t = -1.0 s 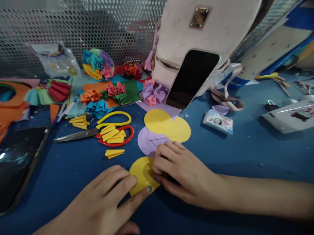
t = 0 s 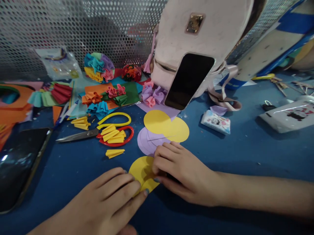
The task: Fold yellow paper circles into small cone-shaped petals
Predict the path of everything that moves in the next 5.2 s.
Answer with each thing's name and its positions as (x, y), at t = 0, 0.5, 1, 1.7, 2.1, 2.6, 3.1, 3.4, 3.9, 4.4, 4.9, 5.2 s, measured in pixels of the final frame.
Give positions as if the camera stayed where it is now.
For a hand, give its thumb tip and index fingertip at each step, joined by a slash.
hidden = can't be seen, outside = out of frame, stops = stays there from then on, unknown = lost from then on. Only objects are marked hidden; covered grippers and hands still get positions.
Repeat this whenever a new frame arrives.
yellow paper circle: (144, 175) (144, 174) (143, 175) (143, 176) (143, 176) (146, 174) (150, 171) (152, 169) (144, 180) (145, 181) (145, 184) (145, 185)
left hand: (143, 226)/(147, 197) (146, 223)/(148, 195) (144, 224)/(147, 198) (140, 228)/(141, 203) (143, 230)/(144, 204) outside/(153, 201) (167, 226)/(162, 187) (172, 221)/(167, 182) (137, 174)/(139, 162) (138, 174)/(142, 156) (131, 174)/(141, 170) (132, 175)/(146, 168)
right hand: (158, 172)/(157, 176) (157, 173)/(159, 177) (154, 172)/(156, 174) (154, 172)/(155, 174) (155, 171)/(156, 173) (164, 167)/(161, 171) (175, 162)/(174, 163) (174, 164)/(171, 165) (156, 185)/(154, 181) (161, 174)/(160, 185) (165, 167)/(159, 177) (169, 172)/(155, 170)

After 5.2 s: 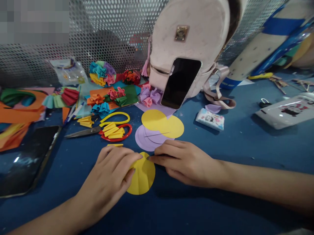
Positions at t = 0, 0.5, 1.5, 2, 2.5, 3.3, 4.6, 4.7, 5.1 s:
yellow paper circle: (140, 174) (140, 175) (128, 174) (131, 180) (130, 182) (135, 187) (139, 180) stops
left hand: (128, 165)/(141, 159) (127, 169)/(146, 157) (129, 159)/(135, 146) (122, 178)/(143, 162) (121, 174)/(140, 168) (121, 192)/(139, 183) (117, 192)/(139, 194) (116, 193)/(137, 194) (118, 195)/(138, 197)
right hand: (162, 162)/(150, 162) (157, 164)/(156, 164) (161, 189)/(159, 187) (160, 187)/(160, 184) (160, 185)/(160, 184) (161, 185)/(161, 183) (162, 193)/(159, 191) (161, 194)/(160, 191) (162, 196)/(157, 193)

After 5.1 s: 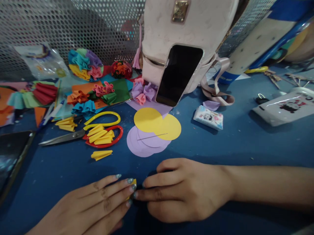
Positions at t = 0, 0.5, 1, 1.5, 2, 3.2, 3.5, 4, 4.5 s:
yellow paper circle: (132, 192) (131, 193) (122, 198) (115, 201) (113, 200) (121, 202) (122, 203) (120, 206) (114, 205)
left hand: (107, 213)/(131, 214) (112, 214)/(134, 208) (106, 216)/(124, 203) (83, 209)/(100, 205) (77, 224)/(99, 209) (118, 210)/(134, 189) (113, 201)/(133, 189) (104, 206)/(128, 193) (109, 212)/(126, 192)
right hand: (159, 215)/(153, 208) (158, 213)/(151, 208) (156, 213)/(151, 207) (155, 214)/(150, 206) (154, 215)/(150, 207) (155, 213)/(150, 207) (157, 213)/(148, 206) (158, 212)/(148, 206) (159, 213)/(146, 208)

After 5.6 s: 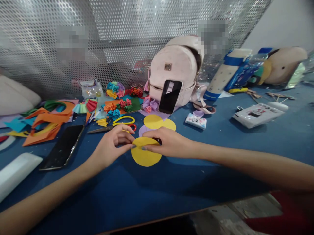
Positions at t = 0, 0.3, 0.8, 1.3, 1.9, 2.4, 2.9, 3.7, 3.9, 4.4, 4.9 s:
yellow paper circle: (146, 151) (150, 156) (155, 153) (153, 153) (152, 155) (152, 156) (152, 157) (154, 158) (154, 157) stops
left hand: (135, 145)/(132, 135) (140, 144)/(142, 135) (139, 157)/(146, 152) (139, 157)/(146, 154) (135, 160)/(143, 157) (134, 160)/(142, 160) (135, 160)/(143, 159) (138, 171)/(149, 167) stops
right hand: (143, 148)/(149, 147) (148, 151)/(148, 148) (152, 146)/(148, 144) (154, 146)/(147, 144) (155, 154)/(149, 149) (154, 153)/(156, 154) (155, 155)/(156, 155) (153, 170)/(150, 154) (156, 174)/(156, 156) (165, 172)/(168, 162) unknown

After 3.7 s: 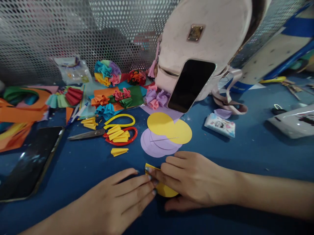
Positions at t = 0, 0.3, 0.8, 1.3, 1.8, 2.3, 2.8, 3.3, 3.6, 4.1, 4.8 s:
yellow paper circle: (162, 184) (163, 184) (162, 182) (163, 181) (164, 182) (162, 182) (161, 183) (156, 178) (156, 171) (141, 177) (145, 184)
left hand: (140, 211)/(155, 199) (141, 212)/(156, 200) (140, 209)/(158, 199) (140, 209)/(158, 198) (140, 209)/(157, 198) (141, 209)/(157, 198) (138, 203)/(156, 198) (126, 179)/(143, 183) (129, 169)/(139, 158) (145, 185)/(140, 165) (153, 200)/(150, 181)
right hand: (162, 210)/(155, 175) (167, 219)/(164, 179) (178, 206)/(183, 192) unknown

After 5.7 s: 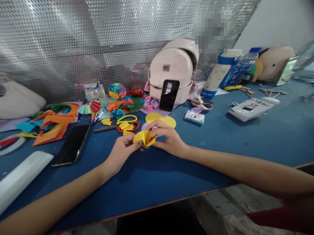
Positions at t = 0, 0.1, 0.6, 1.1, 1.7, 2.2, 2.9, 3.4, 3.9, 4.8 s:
yellow paper circle: (144, 138) (145, 137) (145, 139) (143, 141) (142, 146) (141, 147) (144, 140) (143, 137) (143, 145) (142, 148)
left hand: (147, 143)/(145, 144) (148, 144)/(146, 145) (148, 146)/(145, 147) (149, 146)/(148, 143) (143, 144)/(150, 136) (144, 147)/(151, 134) (142, 149)/(148, 129) (142, 138)/(141, 136) (147, 141)/(147, 139) (145, 139)/(149, 141)
right hand: (148, 142)/(148, 142) (148, 142)/(149, 140) (149, 143)/(150, 143) (147, 145)/(146, 145) (146, 148)/(146, 147) (145, 150)/(145, 147) (148, 139)/(148, 139) (149, 140)/(148, 141) (147, 147)/(147, 147) (146, 148)/(147, 148)

